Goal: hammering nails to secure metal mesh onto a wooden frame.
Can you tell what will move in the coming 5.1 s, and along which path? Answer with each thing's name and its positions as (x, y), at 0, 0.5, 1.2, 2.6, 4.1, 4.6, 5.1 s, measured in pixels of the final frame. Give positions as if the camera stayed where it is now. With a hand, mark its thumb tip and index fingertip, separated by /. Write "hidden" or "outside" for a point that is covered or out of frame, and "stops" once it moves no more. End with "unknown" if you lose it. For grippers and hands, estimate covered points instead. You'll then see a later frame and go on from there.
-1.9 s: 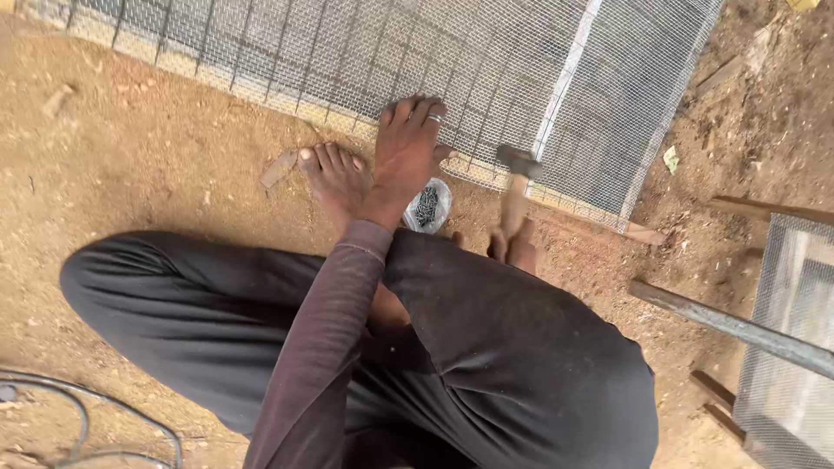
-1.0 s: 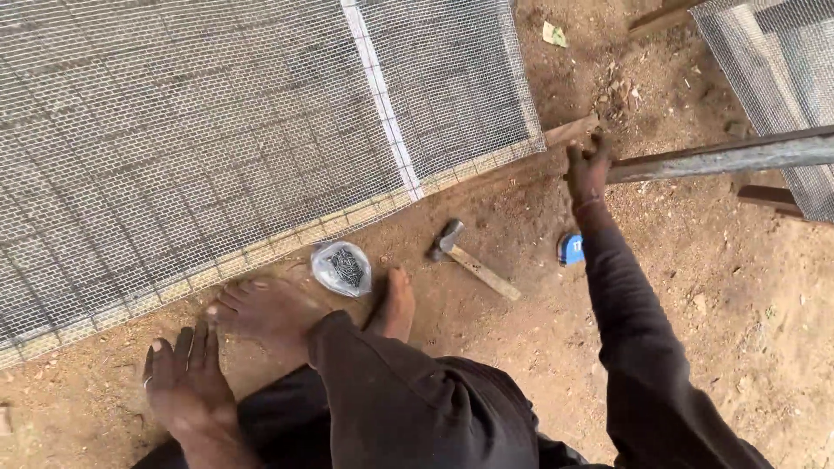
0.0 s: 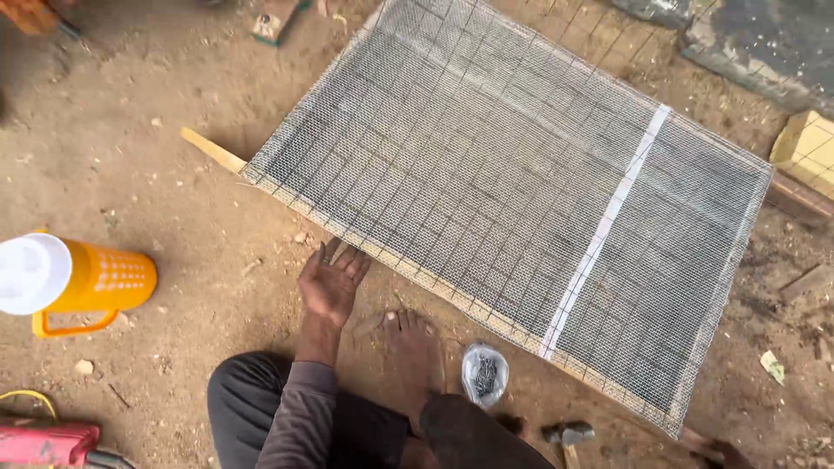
wooden frame covered with metal mesh: (515, 202) (478, 172) (518, 221) stops
left hand: (319, 245)/(339, 239) (431, 300)/(427, 296) (497, 372)/(503, 369) (538, 332)/(542, 328) (554, 310)/(558, 306) (555, 312)/(554, 312) (546, 324)/(562, 314)
right hand: (743, 426)/(735, 427) (693, 398)/(708, 400) (623, 433)/(646, 423) (584, 323)/(592, 326) stops

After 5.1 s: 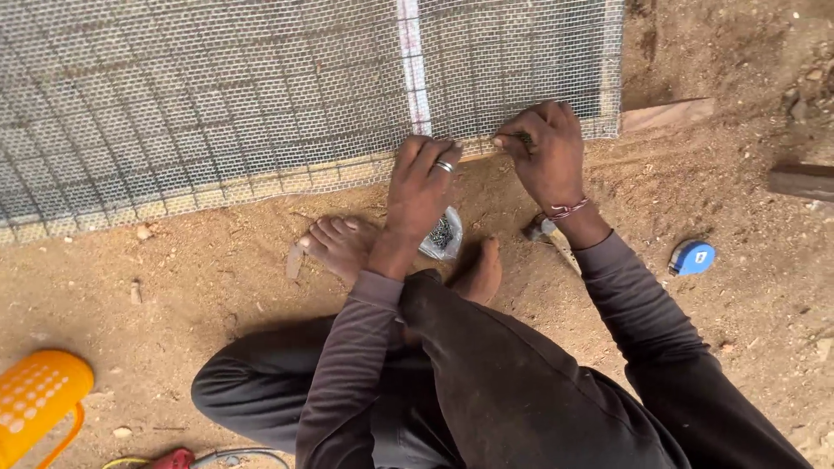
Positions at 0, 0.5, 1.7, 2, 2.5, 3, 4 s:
ball-peen hammer with wooden handle: (554, 238) (554, 238) (513, 177) (504, 164) (488, 171) (505, 168) (507, 166)
left hand: (447, 168)/(456, 147) (444, 156)/(454, 130) (439, 148)/(446, 121) (441, 146)/(444, 122) (445, 148)/(445, 119) (445, 151)/(445, 113) (440, 139)/(428, 110)
right hand: (495, 137)/(506, 135) (496, 153)/(509, 127) (513, 234)/(519, 201) (502, 221)/(513, 181) (493, 221)/(506, 177) (504, 221)/(522, 179) (504, 218)/(521, 176)

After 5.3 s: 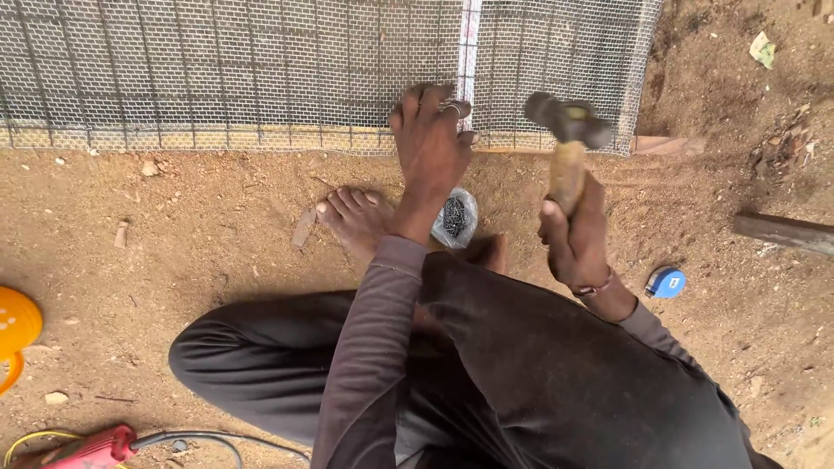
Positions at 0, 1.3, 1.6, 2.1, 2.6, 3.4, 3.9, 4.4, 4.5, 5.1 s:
ball-peen hammer with wooden handle: (567, 156) (526, 150) (558, 144) (522, 141) (521, 133) (557, 132) (532, 155) (554, 187) (567, 197) (590, 214)
left hand: (468, 133)/(465, 110) (477, 131)/(473, 109) (476, 130)/(472, 107) (475, 128)/(465, 98) (474, 123)/(460, 96) (465, 114)/(462, 109) (463, 126)/(460, 114) (477, 203)/(470, 190) (472, 203)/(468, 191) (473, 206)/(482, 185)
right hand: (549, 198)/(564, 165) (541, 189)/(561, 154) (550, 199)/(581, 154) (540, 185)/(554, 140) (538, 185)/(552, 134) (556, 181)/(573, 143) (523, 207)/(545, 170) (573, 227)/(572, 186) (582, 230)/(573, 202) (587, 233)/(581, 206)

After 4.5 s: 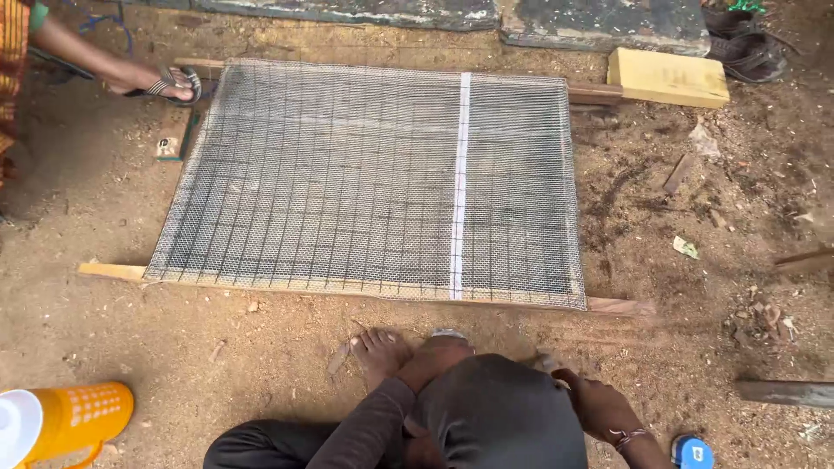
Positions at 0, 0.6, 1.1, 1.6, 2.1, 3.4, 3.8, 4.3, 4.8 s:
ball-peen hammer with wooden handle: (547, 365) (560, 373) (552, 374) (545, 374) (559, 378) (548, 364) (548, 364) (547, 366) (562, 319)
left hand: (471, 365)/(471, 358) (464, 359)/(472, 345) (464, 361)/(467, 355) (450, 374)/(451, 370) (474, 402)/(480, 388) (528, 291)/(529, 287) (524, 291)/(527, 289) (524, 301)/(530, 294) (522, 299)/(524, 287)
right hand: (565, 395)/(556, 371) (557, 387)/(554, 368) (587, 393)/(581, 378) (565, 390)/(555, 372) (572, 393)/(570, 368) (563, 389)/(561, 361) (563, 389)/(563, 363) (564, 395)/(565, 378) (553, 359)/(568, 334)

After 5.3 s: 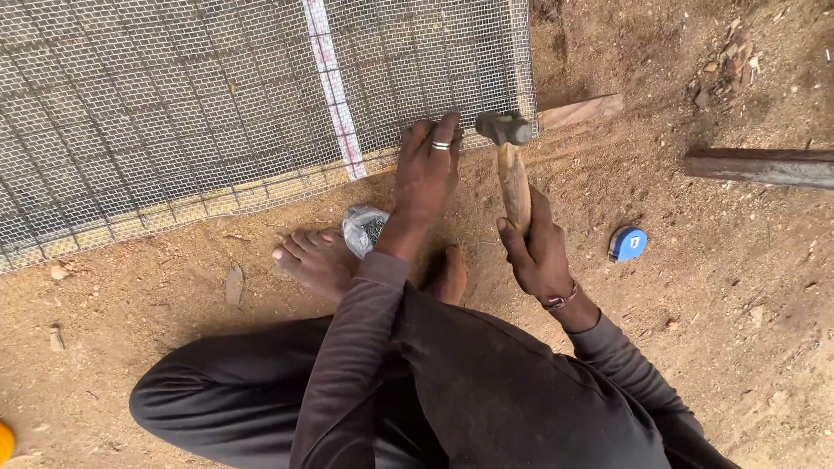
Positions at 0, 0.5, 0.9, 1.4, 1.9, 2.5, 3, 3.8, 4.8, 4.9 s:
ball-peen hammer with wooden handle: (511, 164) (523, 170) (487, 162) (499, 152) (523, 171) (535, 153) (545, 156) (500, 156) (535, 174) (535, 182)
left hand: (457, 141)/(454, 112) (448, 145)/(433, 100) (447, 139)/(437, 130) (448, 136)/(434, 135) (434, 156)/(431, 154) (448, 139)/(443, 143) (451, 135)/(448, 137) (453, 130)/(449, 134) (387, 243)/(395, 227) (375, 244)/(381, 226)
right hand: (503, 220)/(521, 183) (509, 228)/(524, 194) (486, 214)/(498, 186) (491, 206)/(502, 186) (505, 227)/(511, 211) (518, 213)/(530, 185) (524, 216)/(534, 193) (508, 212)/(524, 180) (525, 226)/(530, 209) (524, 236)/(526, 218)

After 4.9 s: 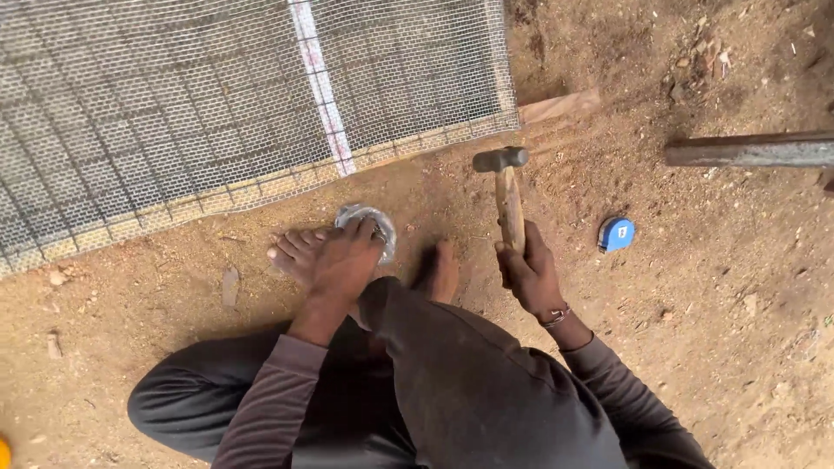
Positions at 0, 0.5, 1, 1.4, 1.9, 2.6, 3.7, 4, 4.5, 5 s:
ball-peen hammer with wooden handle: (507, 191) (493, 208) (495, 208) (495, 208) (505, 209) (556, 216) (540, 190) (536, 182) (535, 182) (607, 184)
left hand: (358, 259)/(365, 241) (365, 252)/(361, 242) (365, 256)/(364, 248) (383, 258)/(375, 244) (406, 254)/(404, 251) (490, 164)/(492, 157) (477, 163)/(480, 156) (480, 159)/(481, 129) (479, 159)/(479, 115) (446, 152)/(438, 115)
right hand: (500, 244)/(502, 226) (494, 257)/(497, 239) (496, 257)/(498, 239) (497, 257)/(498, 236) (505, 256)/(500, 243) (541, 267)/(542, 245) (524, 245)/(522, 224) (520, 237)/(519, 217) (514, 233)/(520, 216) (547, 228)/(549, 206)

